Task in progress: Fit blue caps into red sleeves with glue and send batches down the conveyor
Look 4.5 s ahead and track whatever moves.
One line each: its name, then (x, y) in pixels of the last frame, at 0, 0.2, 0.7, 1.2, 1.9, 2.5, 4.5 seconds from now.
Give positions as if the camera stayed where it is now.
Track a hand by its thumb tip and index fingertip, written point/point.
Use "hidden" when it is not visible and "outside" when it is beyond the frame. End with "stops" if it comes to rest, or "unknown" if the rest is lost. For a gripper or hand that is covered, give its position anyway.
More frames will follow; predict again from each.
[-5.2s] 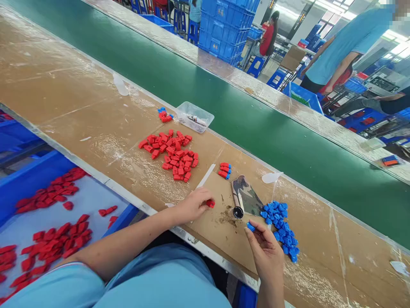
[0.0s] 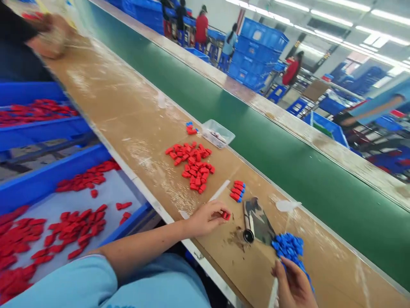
red plastic sleeve: (226, 216) (227, 222) (227, 221) (226, 221) (233, 235) (234, 238) (235, 273)
blue plastic cap: (282, 264) (270, 253) (255, 240) (253, 237) (257, 240) (247, 243) (249, 280)
left hand: (226, 220)/(231, 219) (225, 227)/(231, 226) (224, 224)/(233, 222) (224, 228)/(232, 220) (230, 239)/(237, 238) (231, 242)/(236, 240) (238, 276)/(232, 277)
right hand: (275, 264)/(280, 261) (269, 256)/(270, 247) (257, 245)/(253, 238) (256, 243)/(251, 235) (257, 245)/(258, 241) (248, 249)/(248, 242) (263, 295)/(248, 246)

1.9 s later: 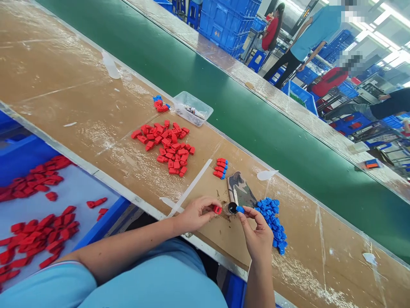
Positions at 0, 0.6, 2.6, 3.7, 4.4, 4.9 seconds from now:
red plastic sleeve: (218, 210) (219, 212) (222, 241) (216, 177) stops
blue plastic cap: (240, 210) (231, 214) (234, 246) (220, 181) stops
red plastic sleeve: hidden hidden hidden (189, 177) (216, 208) (217, 210)
blue plastic cap: hidden hidden hidden (264, 227) (241, 211) (236, 209)
left hand: (216, 214)/(222, 212) (217, 216)/(221, 213) (225, 242)/(220, 244) (188, 180)/(195, 177) (212, 210)/(219, 209) (214, 213)/(221, 210)
right hand: (240, 213)/(242, 209) (232, 219)/(232, 213) (246, 255)/(232, 217) (262, 227)/(262, 222) (243, 215)/(240, 208) (238, 213)/(234, 205)

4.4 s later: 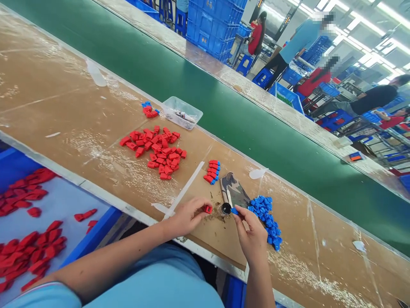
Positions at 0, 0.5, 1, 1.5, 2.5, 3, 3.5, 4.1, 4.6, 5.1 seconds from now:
red plastic sleeve: (209, 210) (210, 211) (210, 212) (209, 212) (210, 221) (209, 230) (208, 205) (207, 180) stops
blue plastic cap: (234, 211) (230, 209) (234, 210) (233, 214) (215, 224) (215, 233) (213, 210) (211, 185) stops
red plastic sleeve: hidden hidden hidden hidden hidden hidden hidden hidden (169, 176) (180, 192)
left hand: (205, 212)/(212, 210) (207, 215)/(214, 212) (207, 216)/(212, 214) (207, 216)/(212, 215) (211, 223)/(215, 223) (211, 233)/(215, 235) (218, 245)/(221, 244) (198, 189)/(207, 177) (164, 180)/(172, 172) (179, 195)/(186, 194)
right hand: (236, 215)/(233, 208) (231, 213)/(227, 206) (234, 213)/(234, 207) (236, 217)/(230, 210) (217, 226)/(213, 223) (213, 238)/(211, 225) (206, 249)/(201, 219) (263, 231)/(266, 232) unknown

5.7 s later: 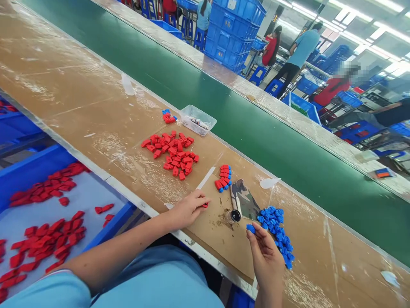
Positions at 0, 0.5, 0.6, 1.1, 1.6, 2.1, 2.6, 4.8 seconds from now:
red plastic sleeve: (204, 205) (217, 219) (217, 218) (220, 216) (220, 218) (219, 221) (219, 228) hidden
blue plastic cap: (251, 228) (239, 216) (239, 216) (243, 218) (228, 221) (225, 224) (225, 231) hidden
left hand: (203, 208)/(214, 204) (218, 226)/(224, 218) (218, 225)/(225, 218) (216, 221)/(225, 216) (218, 222)/(222, 219) (219, 224)/(223, 223) (220, 230)/(223, 232) (198, 161)/(201, 160)
right hand: (250, 232)/(251, 224) (241, 220)/(238, 211) (241, 219)/(237, 210) (243, 222)/(243, 216) (230, 227)/(229, 219) (226, 228)/(223, 221) (225, 236)/(222, 228) unknown

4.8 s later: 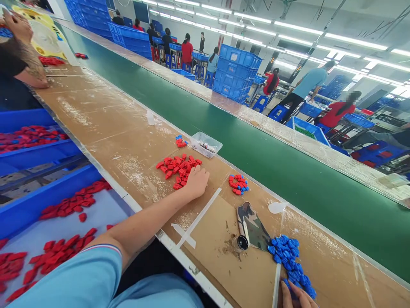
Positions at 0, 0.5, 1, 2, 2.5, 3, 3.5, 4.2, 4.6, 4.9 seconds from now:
red plastic sleeve: hidden hidden (212, 189) (227, 240) (225, 241) (225, 241) (225, 241) (225, 248) (225, 251) (225, 254)
blue plastic cap: hidden (283, 284) (271, 275) (253, 247) (244, 241) (250, 243) (247, 246) (230, 251) (231, 255) (230, 257)
left hand: (206, 182)/(209, 181) (206, 182)/(208, 185) (212, 190)/(211, 189) (225, 247)/(231, 244) (224, 248)/(232, 245) (224, 248)/(232, 245) (224, 248)/(231, 246) (224, 254)/(229, 253) (226, 256)/(233, 257) (226, 261)/(230, 262)

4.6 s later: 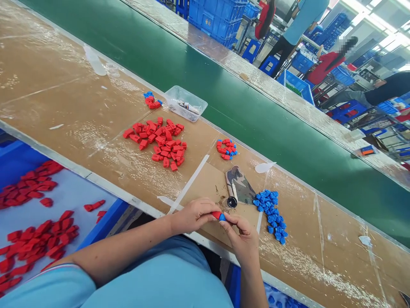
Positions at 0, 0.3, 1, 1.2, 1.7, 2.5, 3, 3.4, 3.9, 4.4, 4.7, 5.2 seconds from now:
red plastic sleeve: (217, 215) (216, 218) (222, 248) (221, 198) (217, 160) stops
blue plastic cap: (222, 217) (221, 219) (225, 205) (227, 201) (220, 156) stops
red plastic sleeve: hidden hidden hidden hidden hidden (199, 182) (216, 205) (215, 204) (215, 204) (215, 208) (216, 209) (215, 217)
blue plastic cap: hidden hidden hidden hidden hidden (253, 216) (237, 203) (235, 204) (237, 206) (222, 210) (222, 213) (220, 219)
left hand: (217, 217)/(223, 217) (217, 221)/(221, 221) (221, 251)/(224, 258) (219, 201)/(220, 204) (196, 161)/(199, 158) (196, 184)/(203, 183) (212, 209)/(219, 207) (211, 209)/(219, 207) (212, 208)/(220, 205) (214, 212)/(219, 210) (216, 212)/(220, 211) (217, 219)/(219, 221)
right hand: (223, 222)/(221, 217) (221, 224)/(219, 221) (215, 252)/(209, 217) (259, 232)/(255, 221) unknown

